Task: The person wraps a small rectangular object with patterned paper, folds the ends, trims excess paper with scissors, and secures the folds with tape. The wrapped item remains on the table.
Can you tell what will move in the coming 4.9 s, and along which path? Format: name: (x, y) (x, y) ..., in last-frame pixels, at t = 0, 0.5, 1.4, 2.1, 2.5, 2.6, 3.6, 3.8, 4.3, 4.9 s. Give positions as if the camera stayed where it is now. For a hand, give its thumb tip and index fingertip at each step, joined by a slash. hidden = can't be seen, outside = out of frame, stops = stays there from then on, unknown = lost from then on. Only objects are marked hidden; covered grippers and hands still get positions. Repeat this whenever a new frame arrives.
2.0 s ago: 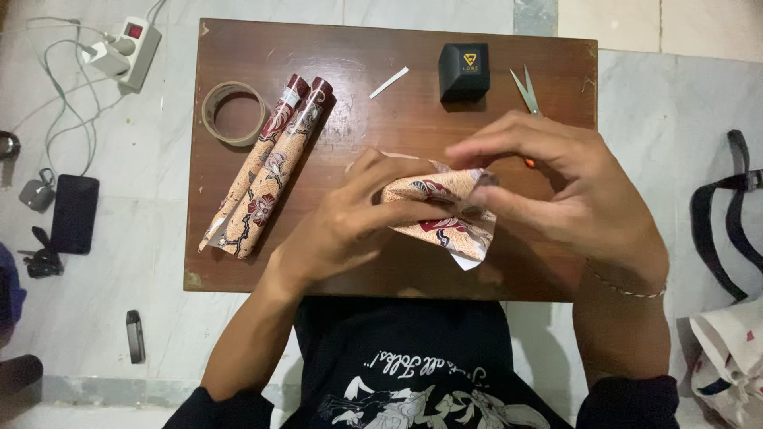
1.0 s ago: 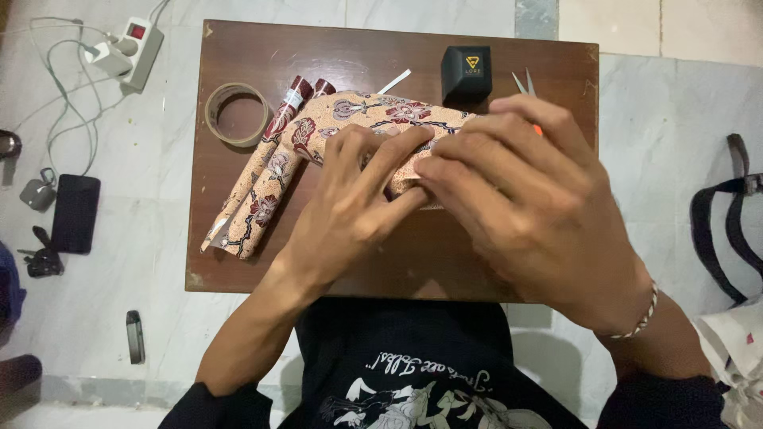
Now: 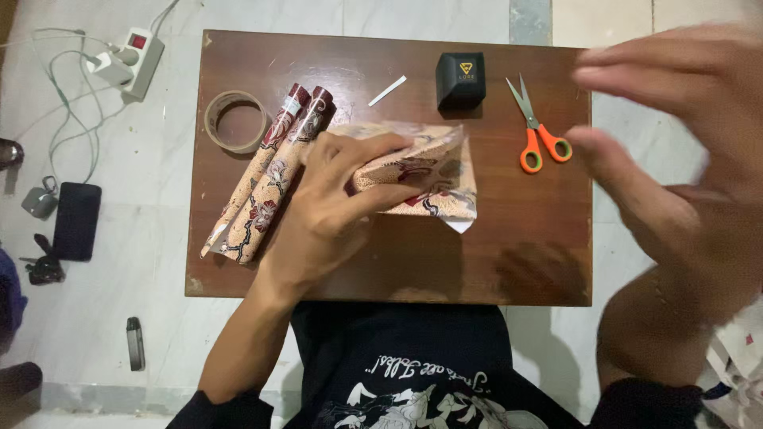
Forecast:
box wrapped in floral patterned paper: (411, 173) (418, 189) (420, 170) (418, 174) (424, 182) (421, 183) (426, 173) (423, 170) (428, 171) (430, 167)
left hand: (374, 191)/(413, 190) (387, 219)/(422, 198) (405, 222)/(420, 178) (396, 216)/(426, 189) (390, 220)/(422, 195) (389, 214)/(424, 195) (394, 216)/(404, 145) (400, 215)/(385, 138) (399, 213)/(392, 141) (409, 201)/(396, 166)
right hand: (556, 137)/(574, 85) (453, 158)/(459, 145) (426, 204)/(428, 173) (439, 209)/(440, 191) (440, 218)/(444, 208) (443, 204)/(438, 210) (437, 191)/(450, 168) (425, 184)/(451, 152) (446, 180)/(436, 151) (464, 163)/(461, 164)

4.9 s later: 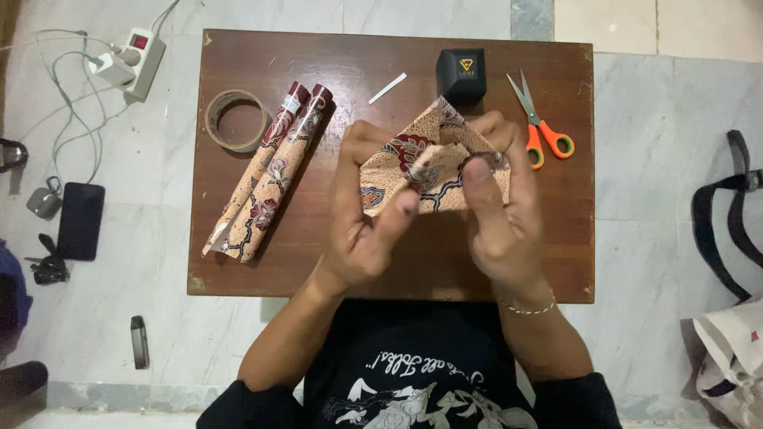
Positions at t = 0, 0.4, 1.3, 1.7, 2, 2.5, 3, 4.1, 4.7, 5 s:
box wrapped in floral patterned paper: (434, 167) (440, 173) (431, 157) (434, 165) (435, 174) (438, 167) (420, 200) (416, 218) (412, 227) (410, 233)
left hand: (413, 202)/(400, 166) (421, 190)/(407, 182) (420, 166)/(406, 165) (424, 175)/(418, 160) (419, 175)/(427, 162) (434, 219)/(424, 141) (427, 224)/(425, 156) (429, 206)/(416, 151) (419, 203)/(407, 158) (417, 210)/(407, 170)
right hand: (469, 164)/(466, 164) (458, 179)/(469, 183) (457, 160)/(457, 164) (449, 166)/(446, 165) (454, 162)/(454, 160) (479, 154)/(469, 142) (457, 177)/(458, 154) (433, 159)/(434, 154) (434, 179)/(422, 158) (440, 186)/(427, 168)

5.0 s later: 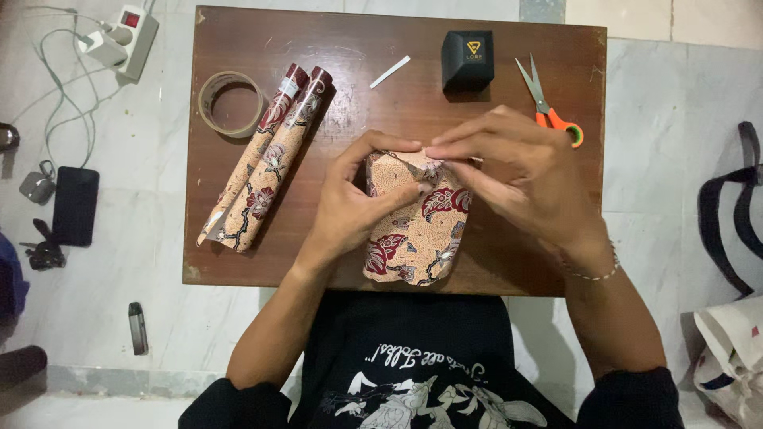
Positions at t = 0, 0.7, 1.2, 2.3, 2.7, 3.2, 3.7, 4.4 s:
box wrapped in floral patterned paper: (416, 217) (415, 191) (423, 189) (427, 230) (432, 236) (440, 245) (437, 240) (430, 237)
left hand: (424, 193)/(415, 150) (419, 168)/(409, 123) (418, 203)/(414, 156) (419, 255)/(417, 224) (422, 265)/(413, 230) (430, 278)/(410, 251) (428, 270)/(405, 241) (423, 198)/(421, 158)
right hand: (450, 168)/(436, 148) (441, 148)/(433, 120) (469, 181)/(461, 146) (478, 229)/(475, 213) (482, 255)/(477, 200) (487, 270)/(489, 220) (476, 261)/(470, 221) (464, 171)/(446, 167)

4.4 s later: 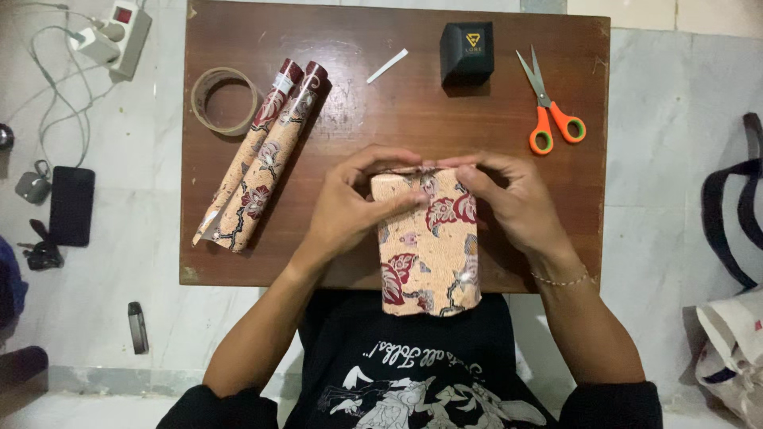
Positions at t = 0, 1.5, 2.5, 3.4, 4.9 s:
box wrapped in floral patterned paper: (427, 242) (426, 213) (421, 213) (423, 211) (427, 212)
orange-handled scissors: (545, 104) (545, 104) (538, 108) (527, 130) (461, 134)
left hand: (419, 203)/(417, 161) (399, 138)/(400, 114) (410, 141)/(411, 130) (413, 132)/(420, 125) (410, 129)/(411, 128)
right hand: (461, 173)/(443, 169) (442, 162)/(442, 142) (542, 129)/(558, 107) (562, 156)/(558, 122) (508, 146)/(481, 117)

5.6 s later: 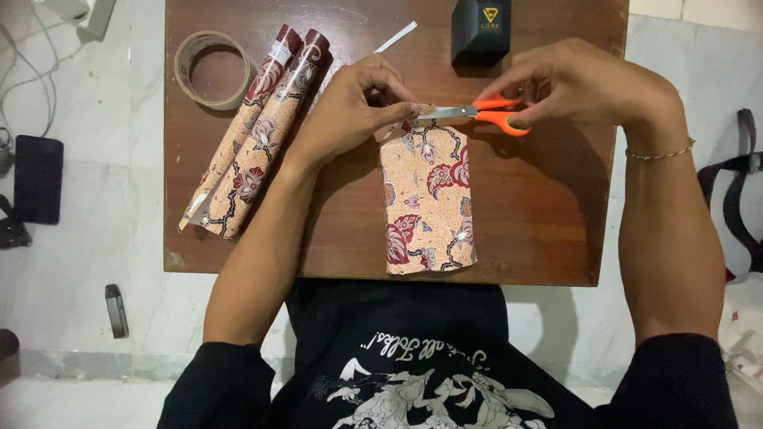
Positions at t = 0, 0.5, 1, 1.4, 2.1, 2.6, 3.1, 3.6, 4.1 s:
box wrapped in floral patterned paper: (427, 198) (430, 199) (430, 199) (430, 198) (430, 196) (444, 196) stops
orange-handled scissors: (473, 112) (465, 113) (463, 111) (464, 110) (456, 109) (530, 96) (579, 117) (550, 138) (544, 126)
small scrap of wrapping paper: hidden hidden hidden hidden hidden (418, 74) (562, 53) (582, 68) (599, 80)
left hand: (415, 109)/(413, 108) (417, 112)/(414, 110) (418, 109)/(416, 108) (418, 110)/(413, 110) (417, 102)/(416, 102) (419, 72)/(420, 71) (541, 79)/(542, 56) (598, 77)/(594, 72) (425, 19)/(419, 10)
right hand: (509, 127)/(483, 99) (505, 125)/(475, 98) (500, 126)/(471, 96) (499, 124)/(470, 95) (496, 115)/(466, 93) (559, 120)/(554, 85) (576, 153)/(596, 126) (541, 155)/(561, 138) (533, 158)/(552, 135)

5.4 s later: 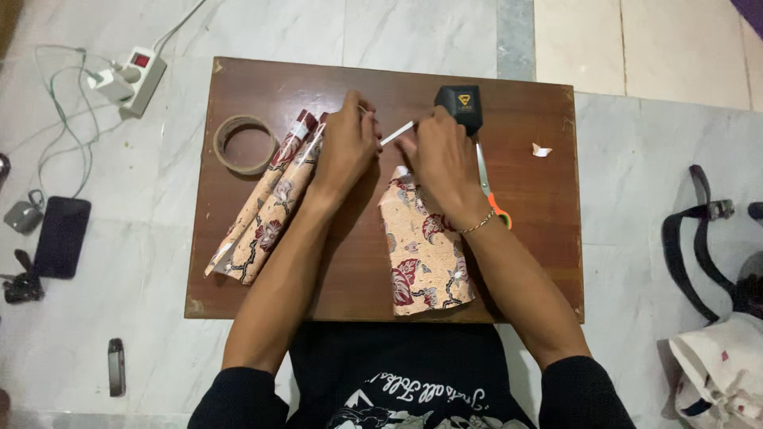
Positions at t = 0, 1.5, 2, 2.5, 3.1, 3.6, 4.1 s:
box wrapped in floral patterned paper: (424, 248) (424, 248) (424, 248) (420, 249) (431, 221) (432, 221) (438, 231)
thin white tape strip: (397, 133) (440, 117) (532, 160) stops
left hand: (372, 108)/(374, 111) (378, 117)/(375, 115) (390, 191)/(358, 187) (397, 230)/(370, 224) (405, 254)/(403, 219) (416, 247)/(406, 217) (415, 254)/(393, 213)
right hand: (389, 136)/(415, 127) (436, 120)/(435, 108) (521, 179)/(542, 155) (425, 231)/(449, 206) (450, 250)/(471, 217) (453, 250)/(476, 220) (440, 231)/(454, 210)

